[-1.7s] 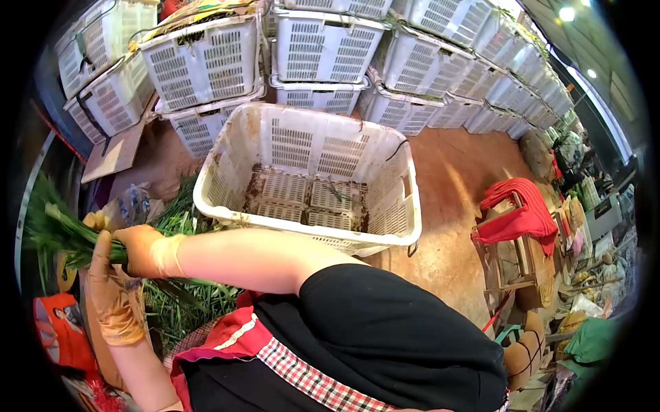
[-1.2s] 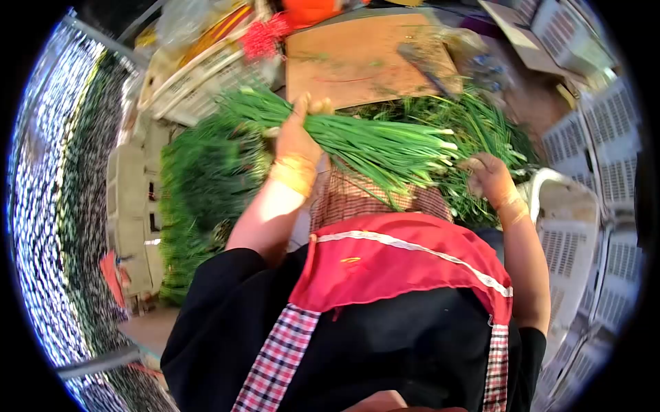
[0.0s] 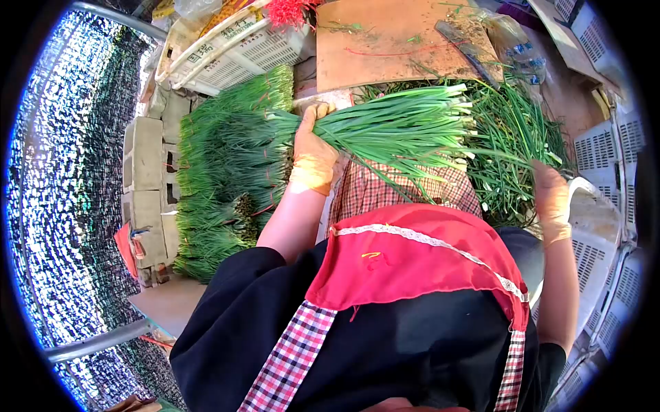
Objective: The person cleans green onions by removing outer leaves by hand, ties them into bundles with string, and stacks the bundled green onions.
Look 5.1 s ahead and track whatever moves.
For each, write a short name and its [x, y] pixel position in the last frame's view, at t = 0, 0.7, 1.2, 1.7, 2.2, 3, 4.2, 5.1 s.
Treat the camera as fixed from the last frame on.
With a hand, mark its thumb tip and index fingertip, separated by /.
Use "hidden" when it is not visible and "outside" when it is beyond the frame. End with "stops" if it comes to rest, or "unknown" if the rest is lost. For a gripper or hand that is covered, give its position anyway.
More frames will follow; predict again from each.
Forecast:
bunch of green onions: [376, 126] [376, 137] [377, 139] [376, 144] [376, 139] [377, 145] [374, 146] [374, 150]
left hand: [308, 107]/[317, 109] [327, 117]/[330, 118] [334, 120]/[334, 129] [328, 118]/[336, 119] [338, 118]/[352, 113] [332, 115]/[344, 114] [335, 107]/[345, 109] [338, 104]/[346, 106]
right hand: [534, 180]/[533, 165] [459, 174]/[462, 161] [461, 175]/[455, 177] [563, 178]/[571, 169] [446, 159]/[444, 145] [503, 154]/[501, 134] [439, 152]/[439, 139] [425, 151]/[421, 135]

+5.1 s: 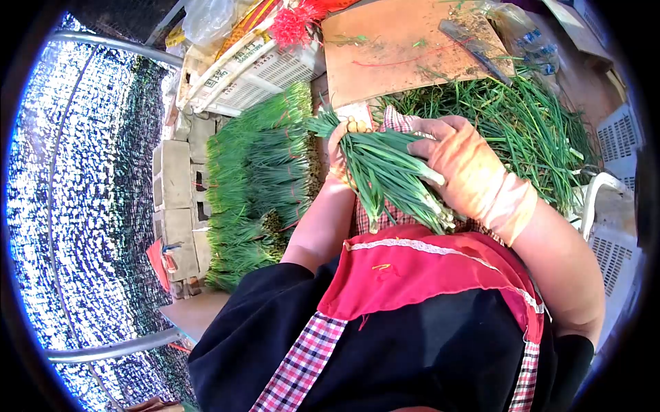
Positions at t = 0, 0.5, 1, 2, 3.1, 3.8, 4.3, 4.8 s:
bunch of green onions: [379, 167] [383, 154] [532, 64] [474, 79] [534, 65] [518, 56] [514, 50] [477, 6]
left hand: [345, 122]/[353, 123] [331, 112]/[340, 109] unknown
right hand: [426, 166]/[420, 150] [534, 129]/[551, 123] [487, 118]/[476, 39] [516, 111]/[501, 106] [505, 150]/[526, 120] [588, 125]/[607, 110] [597, 104]/[602, 107] [581, 154]/[591, 149]

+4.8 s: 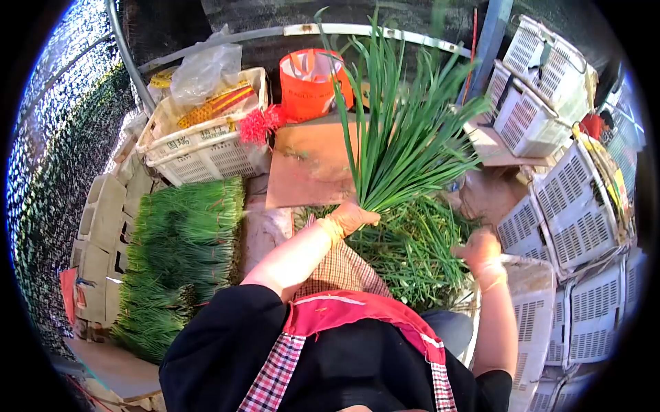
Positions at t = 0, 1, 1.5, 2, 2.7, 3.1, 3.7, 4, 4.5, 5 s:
bunch of green onions: [397, 149] [473, 188] [467, 196] [411, 178] [386, 155] [363, 144] [343, 143] [334, 146] [330, 152] [347, 152]
left hand: [379, 219]/[384, 205] [403, 232]/[407, 195] [415, 275]/[420, 230] [419, 182]/[436, 175] [407, 177]/[407, 156] [387, 160]/[386, 145] [365, 158]/[371, 139] [351, 152]/[359, 134] [333, 145]/[343, 127] [319, 139]/[353, 118]
right hand: [460, 240]/[470, 236] [415, 210]/[412, 200] [438, 228]/[429, 210] [411, 231]/[394, 223] [403, 232]/[409, 237] [393, 233]/[410, 236] [415, 219]/[420, 228] [406, 218]/[404, 209] [451, 201]/[451, 184] [448, 194]/[439, 179]

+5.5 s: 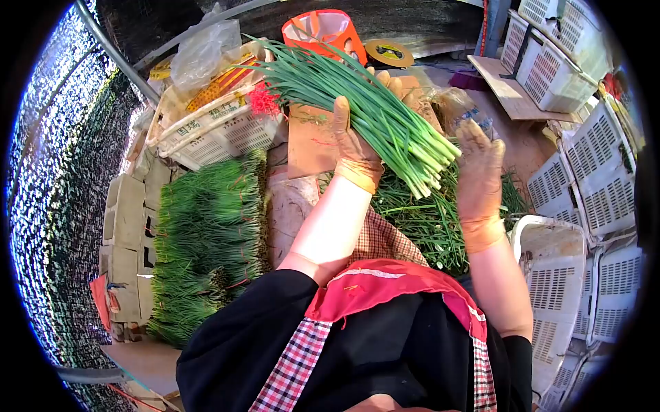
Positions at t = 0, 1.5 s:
bunch of green onions: [366, 111] [350, 111]
left hand: [334, 98]/[371, 70] [360, 117]/[346, 115]
right hand: [498, 141]/[467, 119] [352, 145]/[362, 132]

